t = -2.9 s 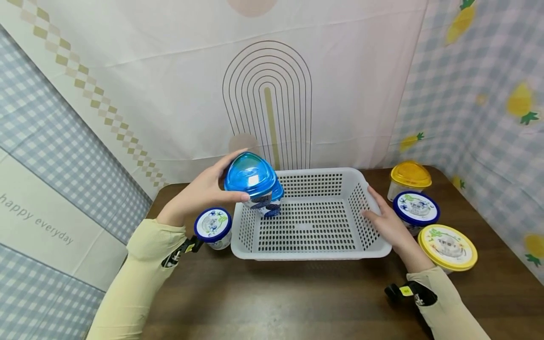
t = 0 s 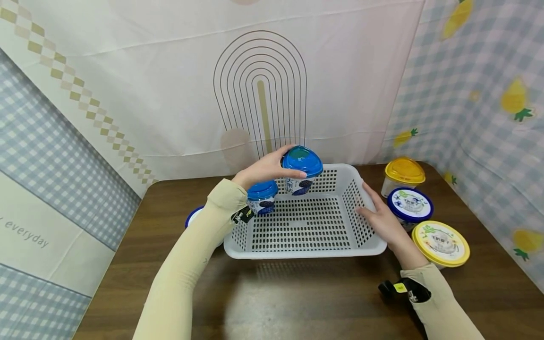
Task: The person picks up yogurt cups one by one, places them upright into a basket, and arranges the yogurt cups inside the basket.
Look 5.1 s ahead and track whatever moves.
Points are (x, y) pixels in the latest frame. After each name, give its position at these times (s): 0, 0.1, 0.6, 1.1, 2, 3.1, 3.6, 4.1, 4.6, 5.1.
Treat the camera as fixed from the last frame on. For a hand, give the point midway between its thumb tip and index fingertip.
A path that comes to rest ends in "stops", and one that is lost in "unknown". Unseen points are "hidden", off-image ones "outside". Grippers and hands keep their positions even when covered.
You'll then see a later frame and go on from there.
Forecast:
yogurt cup with blue triangular lid: (301, 171) (300, 173) (301, 180) (301, 183) (299, 189) (300, 189) (299, 190) (297, 189) stops
left hand: (302, 158) (301, 161) (303, 169) (305, 172) (307, 180) (307, 181) (305, 181) (300, 183) (296, 183) (293, 183)

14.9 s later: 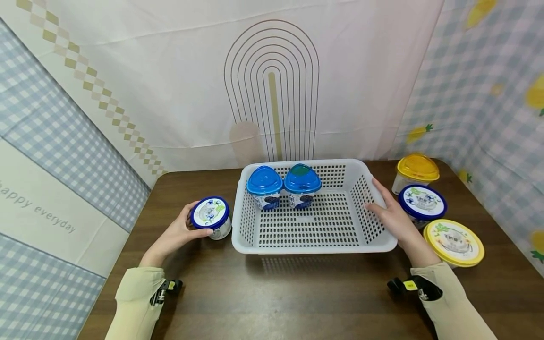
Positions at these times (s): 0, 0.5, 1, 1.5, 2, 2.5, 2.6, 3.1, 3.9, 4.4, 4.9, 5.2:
yogurt cup with round blue-rimmed white lid: (212, 218) (210, 218) (207, 217) (205, 214) (203, 209) (197, 190) (196, 186) (209, 175) (245, 154) (279, 154) (310, 164) (326, 170)
left hand: (207, 215) (204, 215) (201, 214) (198, 212) (196, 206) (190, 188) (190, 184) (203, 173) (240, 152) (273, 151) (303, 160) (320, 165)

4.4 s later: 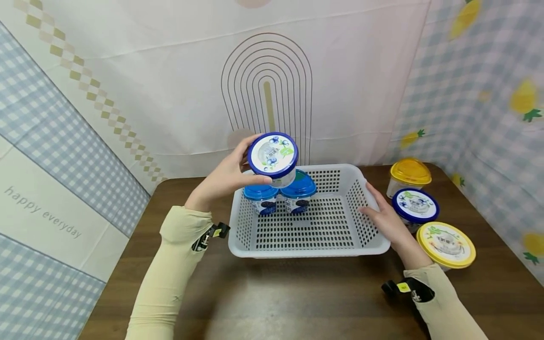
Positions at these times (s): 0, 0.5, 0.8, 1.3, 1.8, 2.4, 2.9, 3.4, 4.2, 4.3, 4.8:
yogurt cup with round blue-rimmed white lid: (274, 160) (303, 169) (319, 174) (334, 191) (339, 206) (340, 215) (338, 216) (337, 215) (337, 213) stops
left hand: (268, 156) (297, 165) (314, 169) (331, 185) (337, 199) (340, 208) (339, 210) (338, 209) (337, 206) stops

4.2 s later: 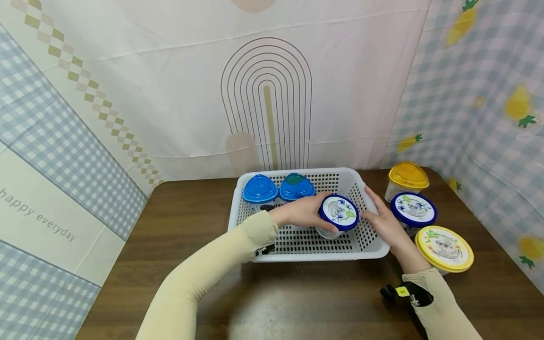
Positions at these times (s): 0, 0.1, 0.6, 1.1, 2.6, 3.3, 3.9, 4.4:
yogurt cup with round blue-rimmed white lid: (337, 216) (336, 216) (337, 213) (338, 209) (337, 202) stops
left hand: (336, 210) (336, 210) (333, 209) (333, 205) (330, 199) stops

